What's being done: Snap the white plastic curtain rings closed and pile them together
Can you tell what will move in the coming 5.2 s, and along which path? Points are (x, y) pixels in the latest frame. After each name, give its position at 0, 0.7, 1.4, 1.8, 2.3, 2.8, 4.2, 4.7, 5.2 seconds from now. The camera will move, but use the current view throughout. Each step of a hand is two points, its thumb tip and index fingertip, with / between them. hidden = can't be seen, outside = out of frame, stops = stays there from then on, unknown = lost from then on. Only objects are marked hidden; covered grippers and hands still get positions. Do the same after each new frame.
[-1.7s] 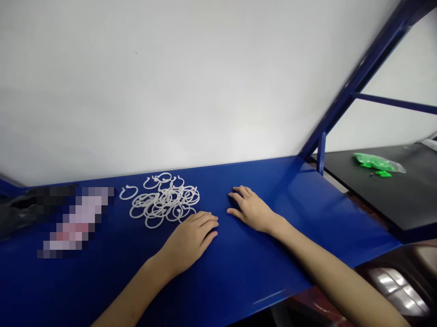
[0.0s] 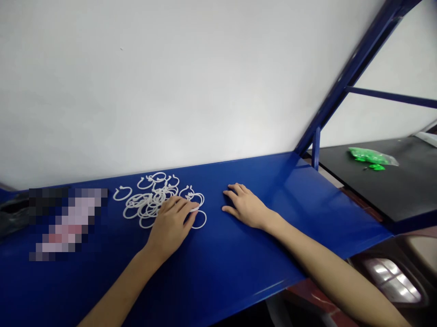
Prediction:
white plastic curtain ring: (198, 219) (197, 220) (201, 212) (201, 212) (209, 218) (213, 210) (210, 219) stops
left hand: (195, 211)/(199, 206) (193, 214)/(192, 212) (192, 215)/(193, 214) (193, 214)/(194, 213) (197, 217)/(202, 215) (193, 215)/(195, 213) (204, 224)/(205, 216) (205, 225)/(208, 224) (206, 224)/(205, 224)
right hand: (223, 209)/(223, 192) (222, 209)/(223, 193) (222, 209)/(223, 192) (210, 224)/(204, 205) (214, 223)/(214, 223) (220, 213)/(219, 217) (211, 233)/(214, 227) (210, 234)/(213, 228) (211, 228)/(217, 226)

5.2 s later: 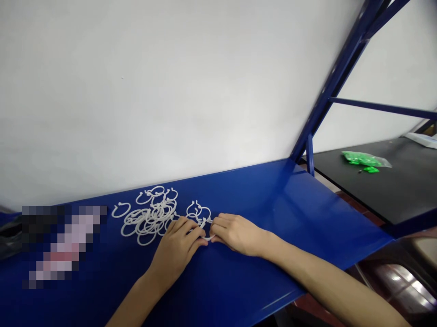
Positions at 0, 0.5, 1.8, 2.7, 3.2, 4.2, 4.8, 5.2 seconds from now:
white plastic curtain ring: (208, 233) (207, 226) (200, 225) (220, 213) (245, 198) stops
white plastic curtain ring: (204, 214) (204, 214) (204, 214) (204, 214) (204, 214) (205, 232) (228, 200) (240, 194)
white plastic curtain ring: (193, 210) (193, 210) (193, 210) (193, 210) (193, 210) (193, 210) (193, 210) (200, 215)
left hand: (204, 236)/(204, 237) (202, 230)/(199, 217) (196, 220)/(194, 218) (192, 222)/(192, 219) (186, 220)/(189, 218) (201, 227)/(199, 235) (203, 225)/(201, 215) (200, 226)/(200, 222)
right hand: (209, 240)/(216, 238) (209, 238)/(213, 235) (206, 241)/(202, 219) (221, 207)/(217, 206) (221, 209)/(215, 201) (211, 230)/(204, 231) (231, 196)/(224, 193) (241, 187)/(242, 187)

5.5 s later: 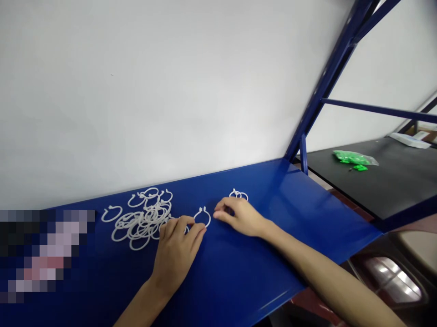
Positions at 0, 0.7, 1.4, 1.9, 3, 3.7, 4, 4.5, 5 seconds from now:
white plastic curtain ring: (202, 218) (206, 231) (202, 242) (236, 191) (230, 191) stops
white plastic curtain ring: hidden hidden hidden (179, 235) (201, 227) (203, 234) (204, 231) (241, 190) (239, 189)
white plastic curtain ring: hidden hidden hidden hidden (183, 218) (183, 218) (183, 218) (184, 220) (196, 216)
left hand: (202, 229)/(203, 227) (197, 224)/(200, 225) (192, 229)/(198, 235) (170, 237)/(187, 226) (191, 234)/(199, 221) (197, 229)/(198, 233) (199, 229)/(202, 228) (191, 227)/(189, 228) (197, 228)/(199, 231)
right hand: (213, 214)/(216, 214) (208, 225)/(204, 224) (203, 241)/(202, 239) (238, 186)/(236, 185) (207, 226)/(204, 227) (207, 230)/(206, 237) (208, 229)/(204, 234) (242, 186)/(241, 185) (213, 212)/(212, 207)

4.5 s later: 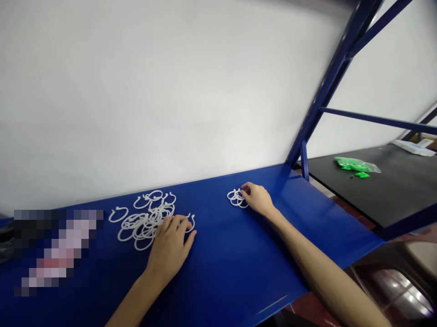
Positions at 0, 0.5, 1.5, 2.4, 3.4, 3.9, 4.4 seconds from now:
white plastic curtain ring: (187, 223) (199, 218) (204, 233) (244, 195) stops
white plastic curtain ring: hidden hidden (172, 226) (173, 226) (179, 225) (203, 224) (203, 236)
left hand: (193, 229)/(191, 231) (199, 230)/(201, 233) (201, 227)/(201, 227) (174, 220)/(175, 214) (184, 227)/(181, 232) (202, 233)/(203, 232) (198, 230)/(198, 236)
right hand: (243, 190)/(242, 189) (215, 215)/(214, 210) (208, 232)/(205, 229) (246, 190)/(243, 189) (241, 189)/(240, 188) (208, 226)/(210, 226) (208, 233)/(206, 237)

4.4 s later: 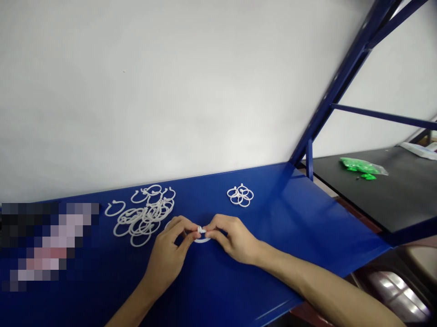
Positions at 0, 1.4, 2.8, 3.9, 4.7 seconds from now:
white plastic curtain ring: (202, 235) (196, 230) (243, 192) (236, 192) (236, 192)
white plastic curtain ring: hidden hidden hidden (202, 225) (205, 238)
left hand: (198, 228)/(197, 234) (191, 222)/(190, 225) (165, 216)/(166, 213) (206, 233)/(201, 233) (205, 236)/(201, 245)
right hand: (207, 232)/(206, 236) (207, 233)/(206, 218) (241, 187)/(239, 178) (204, 230)/(207, 233) (206, 238)/(206, 233)

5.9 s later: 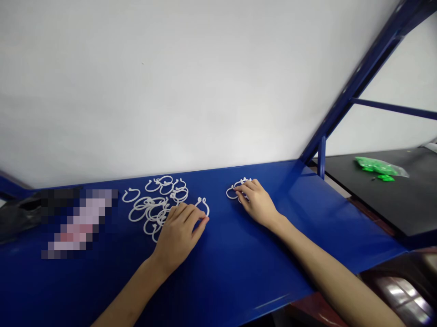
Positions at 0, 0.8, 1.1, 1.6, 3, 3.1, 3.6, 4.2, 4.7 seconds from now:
white plastic curtain ring: (201, 209) (212, 216) (214, 221) (212, 219) (236, 192) (236, 192) (236, 192) (236, 192) hidden
white plastic curtain ring: hidden hidden hidden hidden (217, 210) (216, 210) (213, 215) (213, 225) (238, 191)
left hand: (204, 216)/(202, 222) (207, 213)/(207, 213) (208, 218)/(210, 225) (207, 217)/(209, 219) (209, 217)/(213, 216) (209, 215)/(210, 214) (208, 211)/(208, 209) (206, 221)/(209, 227) (190, 206)/(187, 200)
right hand: (238, 191)/(235, 190) (220, 219)/(211, 212) (220, 222)/(210, 216) (216, 218)/(210, 211) (223, 206)/(222, 200) (222, 207)/(220, 201) (218, 214)/(217, 211) (220, 225)/(215, 231) (237, 186)/(235, 187)

